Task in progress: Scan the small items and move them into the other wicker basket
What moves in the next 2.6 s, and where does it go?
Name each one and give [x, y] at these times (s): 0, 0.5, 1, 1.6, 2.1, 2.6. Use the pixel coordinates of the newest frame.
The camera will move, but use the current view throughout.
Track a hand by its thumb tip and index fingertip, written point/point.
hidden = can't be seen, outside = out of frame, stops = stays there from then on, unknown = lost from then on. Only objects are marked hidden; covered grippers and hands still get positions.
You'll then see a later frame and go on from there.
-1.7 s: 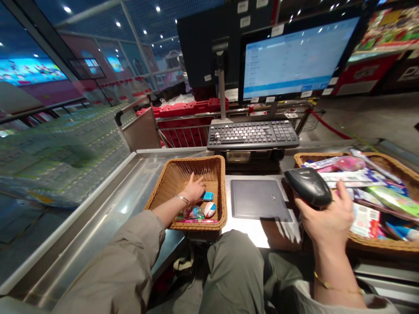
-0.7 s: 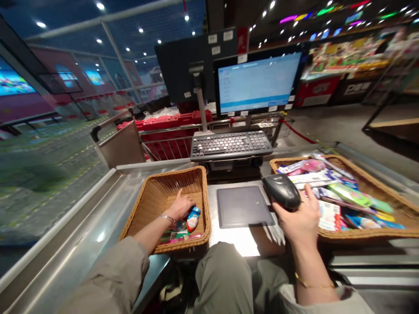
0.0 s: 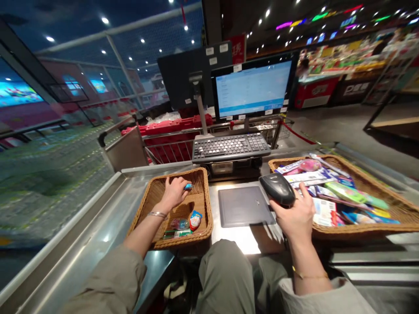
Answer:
black handheld barcode scanner: [278, 189] [268, 190] [263, 193] [261, 194] [263, 194] [288, 191]
small flat blue pack: [187, 187] [207, 172] [238, 168] [239, 170] [240, 169] [246, 170]
left hand: [186, 190]/[190, 185] [200, 176]/[206, 169] [231, 173]/[236, 164] [231, 175]/[237, 165] [231, 175]/[237, 165] [238, 175]/[244, 166]
right hand: [271, 197]/[281, 185] [264, 199]/[271, 186] [261, 203]/[265, 190] [259, 204]/[262, 192] [261, 204]/[263, 189] [282, 200]/[296, 182]

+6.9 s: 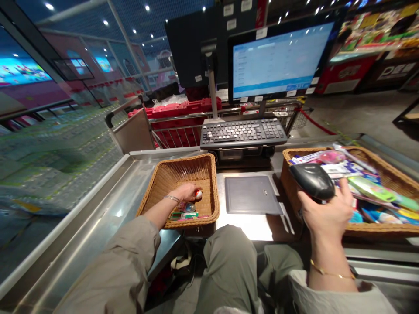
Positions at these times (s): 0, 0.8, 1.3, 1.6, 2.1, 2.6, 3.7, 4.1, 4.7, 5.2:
black handheld barcode scanner: [313, 181] [305, 180] [297, 180] [289, 181] [280, 183] [279, 184] [316, 184] [368, 190] outside [401, 194]
white and orange candy egg: [197, 194] [196, 182] [209, 160] [229, 157] [246, 159] [252, 160] [265, 159] [291, 164] [347, 194] [361, 202]
left hand: [193, 198]/[201, 191] [192, 183]/[199, 176] [208, 167]/[207, 154] [229, 164]/[228, 150] [245, 167]/[246, 152] [249, 167]/[252, 152] [264, 167]/[266, 151] [293, 173]/[296, 155] [351, 205]/[353, 175] [325, 194]/[322, 167]
right hand: [298, 189]/[316, 182] [295, 187]/[315, 176] [288, 188]/[300, 179] [283, 192]/[291, 194] [277, 196]/[281, 189] [277, 196]/[280, 184] [304, 192]/[331, 173] [350, 196]/[387, 182] [397, 206]/[414, 207] [375, 200]/[394, 200]

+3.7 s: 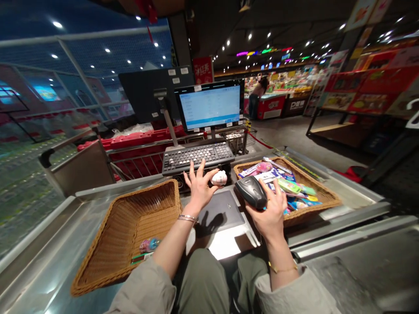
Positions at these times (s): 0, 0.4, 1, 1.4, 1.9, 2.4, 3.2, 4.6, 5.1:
black handheld barcode scanner: [251, 192] [279, 189] [309, 192] [297, 188] [266, 186] [240, 190] [233, 192] [233, 193] [229, 195]
white and orange candy egg: [219, 178] [239, 179] [281, 194] [287, 198] [295, 203] stops
pink and blue candy packet: [150, 245] [150, 245] [150, 245] [150, 245] [150, 245] [150, 245] [152, 248] [162, 210] [178, 192]
left hand: [218, 185]/[217, 172] [239, 186]/[238, 171] [280, 203]/[275, 180] [262, 198]/[256, 177] [207, 197]/[203, 180] [162, 216]/[161, 200] [158, 249]/[159, 242] [159, 213]/[160, 204] [175, 196]/[174, 187]
right hand: [246, 201]/[258, 182] [271, 196]/[287, 182] [297, 197]/[306, 195] [286, 196]/[297, 193] [259, 196]/[270, 188] [233, 200]/[241, 193] [227, 201]/[235, 193] [228, 201]/[235, 189] [225, 204]/[230, 198]

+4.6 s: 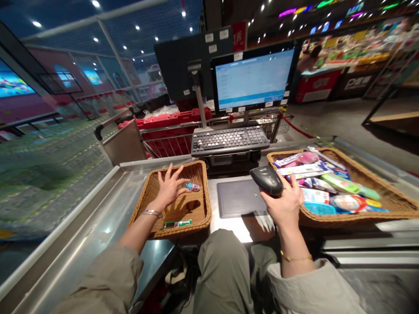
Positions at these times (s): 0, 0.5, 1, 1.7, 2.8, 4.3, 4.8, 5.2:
black handheld barcode scanner: [267, 181] [262, 182] [255, 186] [254, 187] [332, 172] hidden [309, 169] [269, 172]
pink and blue candy packet: [191, 187] [208, 172] [223, 169] [226, 169] [267, 159] [331, 185] stops
left hand: [187, 189]/[189, 181] [204, 176]/[203, 167] [218, 174]/[218, 164] [221, 174]/[221, 163] [263, 164]/[264, 152] [296, 171]/[296, 158] [214, 176]/[213, 172] [194, 201]/[192, 190]
right hand: [261, 189]/[270, 177] [258, 191]/[263, 186] [254, 197]/[258, 194] [254, 198]/[256, 196] [316, 180]/[340, 166] unknown

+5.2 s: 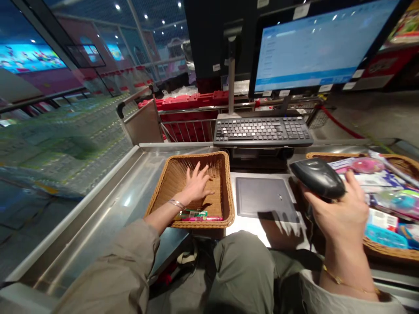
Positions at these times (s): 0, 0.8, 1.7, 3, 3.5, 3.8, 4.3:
black handheld barcode scanner: [319, 178] [295, 175] [302, 178] [282, 181] [283, 183] [285, 184] [311, 182]
green and white gum pack: [194, 214] [197, 214] [205, 204] [260, 155] [270, 156] [273, 156] [293, 154]
left hand: [212, 193]/[210, 182] [187, 213]/[198, 207] [197, 198]/[198, 196] [240, 165]/[242, 154] [248, 165]/[251, 154] [251, 165]/[254, 153] [265, 164]/[267, 152]
right hand: [304, 188]/[319, 173] [283, 185]/[297, 170] [293, 187]/[304, 174] [281, 193]/[285, 189] [283, 194]/[285, 192] [285, 194]/[286, 192] [303, 192]/[312, 177]

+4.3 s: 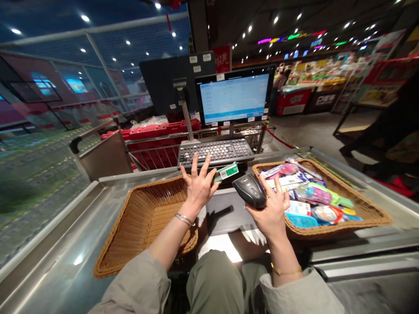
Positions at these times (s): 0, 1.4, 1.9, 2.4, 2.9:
black handheld barcode scanner: [250, 190] [342, 194] [302, 189] [259, 201] [228, 210]
green and white gum pack: [227, 172] [301, 179] [297, 182] [293, 185] [293, 185]
left hand: [219, 182]/[218, 171] [287, 175]/[279, 162] [239, 181]/[233, 169] [236, 218]/[235, 207] [226, 214]/[225, 205]
right hand: [246, 200]/[250, 186] [322, 197]/[345, 195] [290, 196]/[304, 186] unknown

